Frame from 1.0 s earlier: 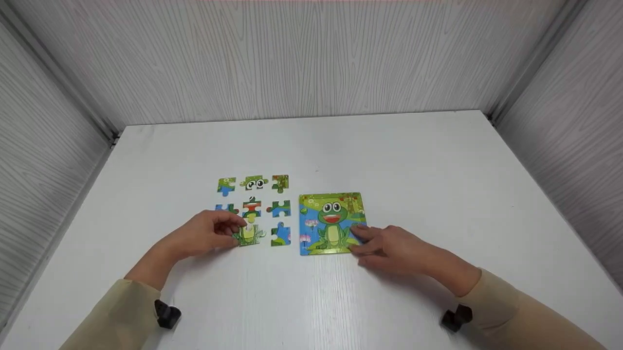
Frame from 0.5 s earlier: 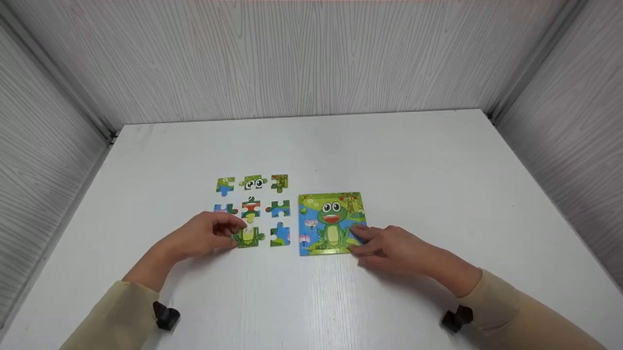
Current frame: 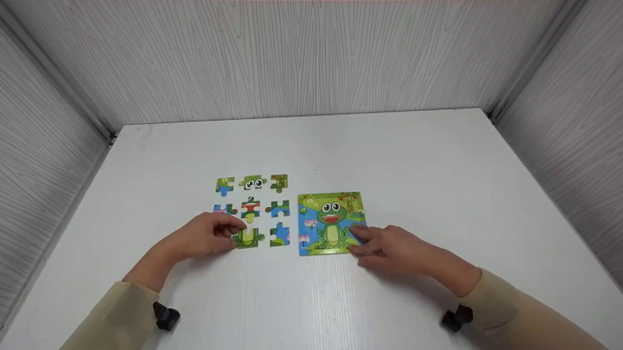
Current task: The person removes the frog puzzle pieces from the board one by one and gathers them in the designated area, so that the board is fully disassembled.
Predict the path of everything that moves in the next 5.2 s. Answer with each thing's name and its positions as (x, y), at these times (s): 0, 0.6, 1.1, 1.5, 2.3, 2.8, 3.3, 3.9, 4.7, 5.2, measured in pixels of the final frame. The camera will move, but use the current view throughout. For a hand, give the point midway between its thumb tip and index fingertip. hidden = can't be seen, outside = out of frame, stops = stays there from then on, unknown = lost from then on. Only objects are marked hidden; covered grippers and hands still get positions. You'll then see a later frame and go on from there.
left hand: (236, 233) (236, 230) (271, 213) (308, 223) (313, 231) (313, 232) (313, 234) (314, 233) (314, 236) (313, 226)

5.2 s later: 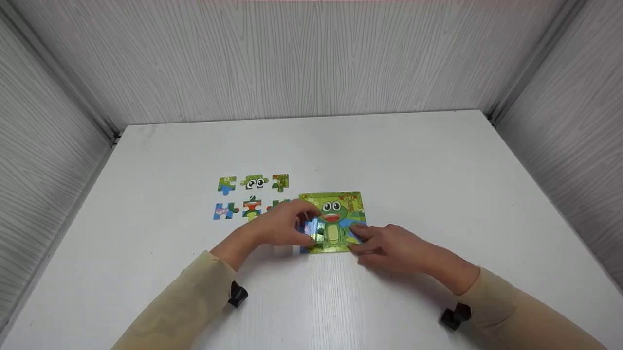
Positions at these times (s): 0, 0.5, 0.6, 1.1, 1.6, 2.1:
blue and green corner puzzle piece with pink lotus: (312, 230) (283, 219) (272, 216) (227, 219) (216, 231) (217, 235)
left hand: (314, 225) (285, 215) (275, 213) (234, 214) (218, 226) (218, 229)

